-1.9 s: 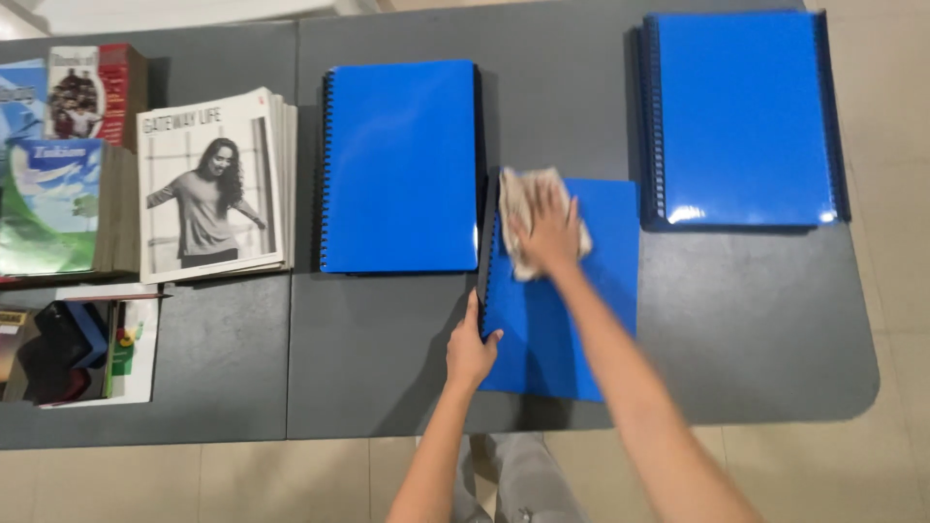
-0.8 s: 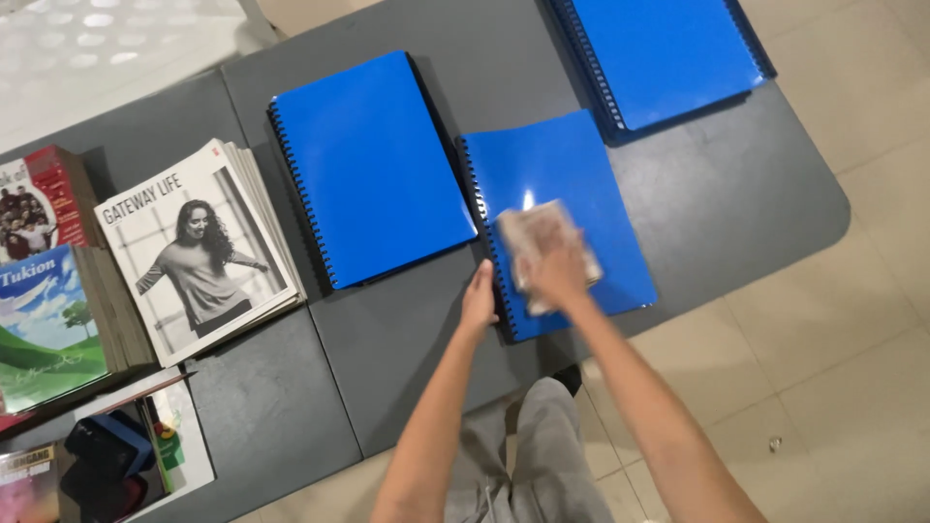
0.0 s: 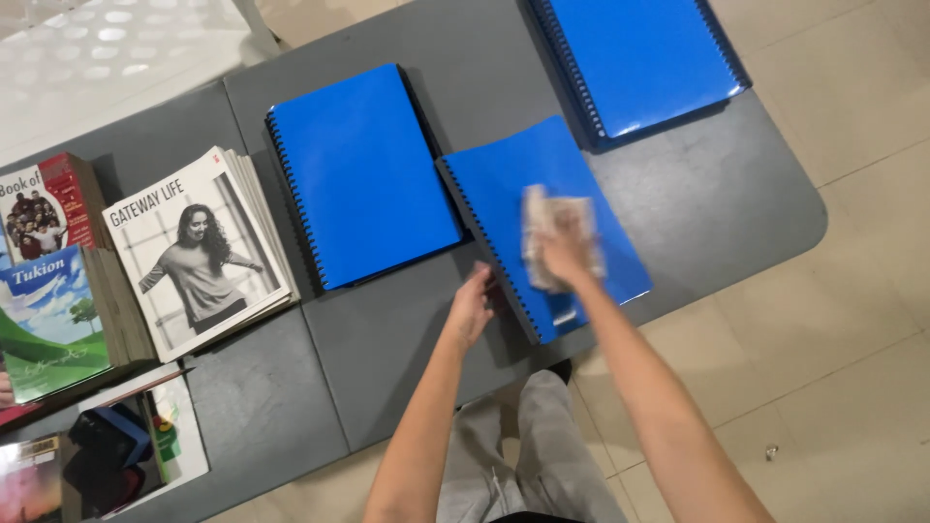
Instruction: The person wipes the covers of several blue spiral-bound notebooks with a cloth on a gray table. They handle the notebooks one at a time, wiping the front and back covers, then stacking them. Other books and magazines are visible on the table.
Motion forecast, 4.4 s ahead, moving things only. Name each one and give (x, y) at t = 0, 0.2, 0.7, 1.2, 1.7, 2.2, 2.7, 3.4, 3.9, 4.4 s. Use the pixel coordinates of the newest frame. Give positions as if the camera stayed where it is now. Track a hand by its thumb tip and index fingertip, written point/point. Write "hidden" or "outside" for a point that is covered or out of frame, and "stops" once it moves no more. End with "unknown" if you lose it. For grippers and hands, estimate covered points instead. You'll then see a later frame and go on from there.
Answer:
beige cloth: (561, 237) (507, 256) (564, 221) (673, 196) (613, 225) (542, 235) (541, 250) (540, 242) (550, 268) (551, 274)
bright blue spiral notebook: (545, 228) (548, 228) (583, 201) (579, 209) (551, 250) (557, 246) (555, 244) stops
left hand: (487, 274)/(494, 266) (453, 262)/(506, 260) (513, 246)/(540, 245) (525, 263)/(514, 253) (504, 287)/(481, 280) (505, 288)/(487, 274) stops
right hand: (539, 229)/(554, 211) (482, 266)/(508, 226) (573, 253)/(579, 205) (658, 217)/(675, 179) (603, 251)/(611, 218) (518, 249)/(519, 217) (521, 268)/(518, 232) (524, 264)/(517, 226) (537, 289)/(526, 253) (548, 310)/(529, 271)

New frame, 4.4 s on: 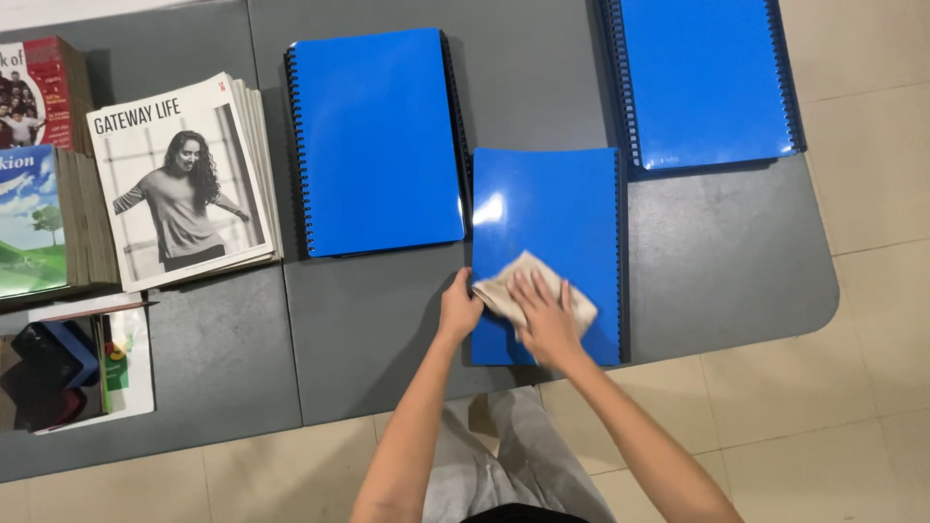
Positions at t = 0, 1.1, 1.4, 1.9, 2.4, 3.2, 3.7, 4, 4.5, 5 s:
beige cloth: (533, 293) (520, 289) (539, 213) (518, 240) (553, 262) (661, 316) (631, 309) (623, 298) (517, 277) (453, 198)
bright blue spiral notebook: (549, 256) (536, 243) (536, 242) (539, 241) (542, 241) (544, 268) (552, 297) (530, 278) (414, 249) (365, 168)
left hand: (483, 288)/(468, 268) (476, 275)/(464, 259) (478, 271)/(462, 257) (476, 275)/(463, 261) (481, 274)/(470, 261) (483, 298)/(468, 281) (523, 332)/(503, 296) (491, 336)/(471, 288) (364, 283)/(347, 242) (322, 191)/(293, 171)
right hand: (521, 329)/(512, 285) (497, 313)/(495, 271) (512, 225)/(517, 188) (492, 260)/(494, 219) (520, 261)/(548, 231) (673, 314)/(686, 300) (616, 310)/(628, 279) (617, 291)/(611, 282) (496, 279)/(501, 267) (430, 197)/(443, 190)

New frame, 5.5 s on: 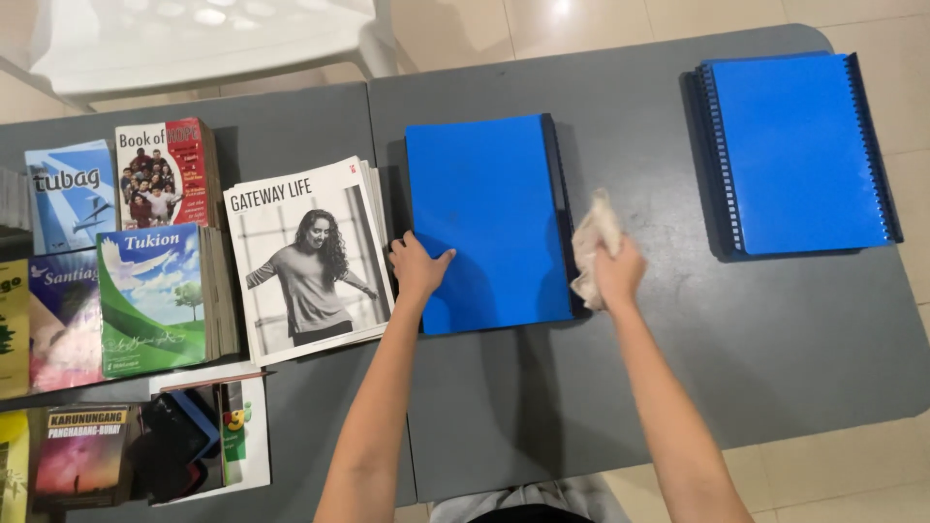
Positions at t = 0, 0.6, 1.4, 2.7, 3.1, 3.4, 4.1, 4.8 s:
beige cloth: (594, 247) (581, 260) (696, 273) (747, 233) (710, 289) (667, 332) (617, 426) (683, 363)
bright blue spiral notebook: (799, 154) (799, 154) (799, 154) (755, 172) (725, 223) (684, 259) (629, 351) (654, 342)
left hand: (451, 253)/(408, 234) (460, 248)/(412, 231) (585, 242)/(570, 206) (694, 225)/(673, 208) (679, 276)/(669, 236) (634, 319)/(623, 273) (564, 393)/(549, 348) (589, 372)/(583, 319)
right hand: (600, 244)/(608, 238) (574, 248)/(578, 237) (707, 268)/(703, 257) (787, 247)/(844, 238) (756, 298)/(793, 280) (709, 340)/(753, 317) (655, 441)/(733, 416) (662, 356)/(689, 320)

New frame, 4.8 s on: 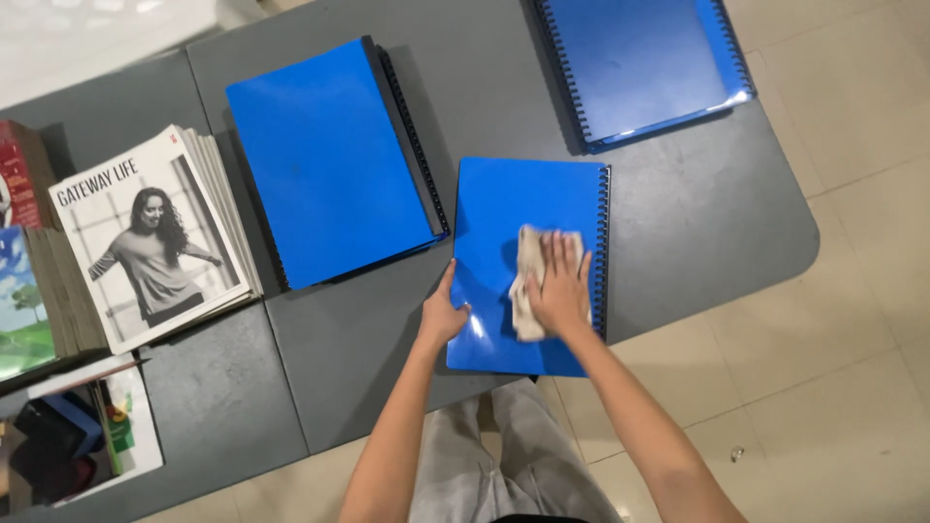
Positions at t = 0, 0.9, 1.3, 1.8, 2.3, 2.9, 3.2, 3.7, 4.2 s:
beige cloth: (546, 279) (541, 240) (473, 193) (536, 231) (562, 288) (566, 335) (621, 320) (696, 297) (669, 264)
bright blue spiral notebook: (529, 266) (518, 246) (514, 246) (527, 265) (526, 263) (532, 272) (535, 276) (561, 285) (568, 314)
left hand: (466, 307)/(449, 256) (468, 296)/(446, 247) (466, 295)/(440, 245) (469, 305)/(450, 254) (463, 297)/(449, 249) (467, 303)/(454, 261) (476, 304)/(453, 275) (485, 301)/(469, 267) (485, 327)/(484, 296)
right hand: (525, 276)/(546, 236) (519, 243)/(531, 197) (458, 202)/(460, 158) (511, 231)/(539, 194) (533, 291)/(564, 253) (554, 345)/(559, 310) (638, 315)/(642, 300) (707, 295)/(711, 281) (670, 288)/(688, 260)

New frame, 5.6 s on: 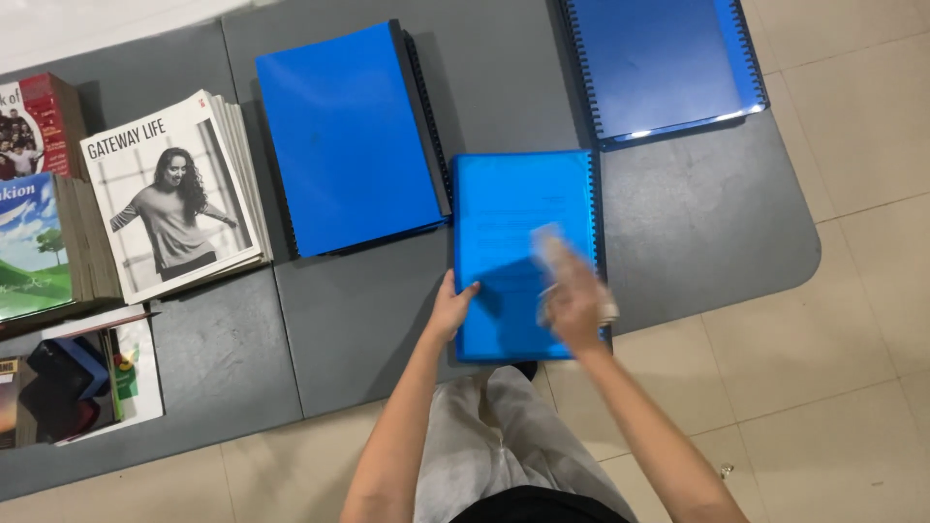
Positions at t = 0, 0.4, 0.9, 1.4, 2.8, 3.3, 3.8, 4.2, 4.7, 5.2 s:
beige cloth: (570, 278) (553, 207) (504, 242) (541, 235) (523, 205) (439, 142) (433, 128) (423, 112) (427, 151) (528, 187)
bright blue spiral notebook: (529, 254) (527, 251) (524, 246) (543, 254) (415, 232) (347, 160) (339, 155) (334, 151) (342, 158) (336, 143)
left hand: (478, 281)/(468, 266) (474, 279)/(453, 244) (476, 278)/(451, 245) (488, 262)/(513, 258) (349, 263)/(349, 251) (290, 180)/(283, 179) (285, 184)/(272, 178) (281, 182)/(270, 174) (289, 189)/(275, 177) (405, 157)/(391, 132)
right hand: (553, 284)/(553, 254) (519, 219)/(534, 184) (478, 262)/(479, 229) (531, 238)/(542, 219) (495, 224)/(504, 192) (418, 152)/(436, 144) (427, 134)/(442, 126) (406, 126)/(427, 122) (415, 155)/(430, 147) (528, 187)/(537, 181)

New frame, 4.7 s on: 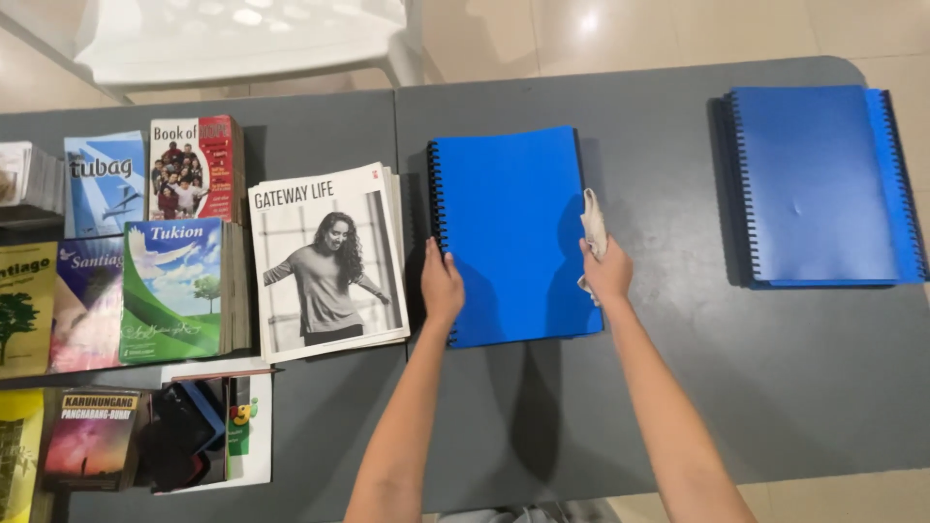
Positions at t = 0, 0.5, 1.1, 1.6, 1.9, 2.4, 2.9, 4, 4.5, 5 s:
beige cloth: (593, 240) (695, 298) (929, 286) (817, 281) (861, 306) (758, 415) (664, 427) (675, 338) (691, 377) (719, 417)
bright blue spiral notebook: (516, 237) (539, 234) (547, 254) stops
dark blue spiral notebook: (812, 185) (812, 185) (812, 185) (797, 205) (800, 231) (708, 340) (680, 393) (686, 378) (678, 380) (703, 391)
left hand: (447, 253)/(431, 236) (592, 253)/(584, 227) (723, 270)/(699, 254) (740, 256)/(714, 245) (729, 279)/(715, 251) (641, 393)/(626, 361) (599, 417)/(581, 385) (608, 411)/(591, 385) (608, 415)/(594, 388) (632, 438)/(620, 401)
right hand: (581, 243)/(595, 236) (697, 299)/(703, 293) (887, 292)/outside (791, 295)/(804, 273) (863, 320)/(863, 304) (770, 423)/(760, 417) (630, 442)/(642, 409) (645, 361)/(646, 326) (665, 401)/(665, 365) (704, 408)/(697, 379)

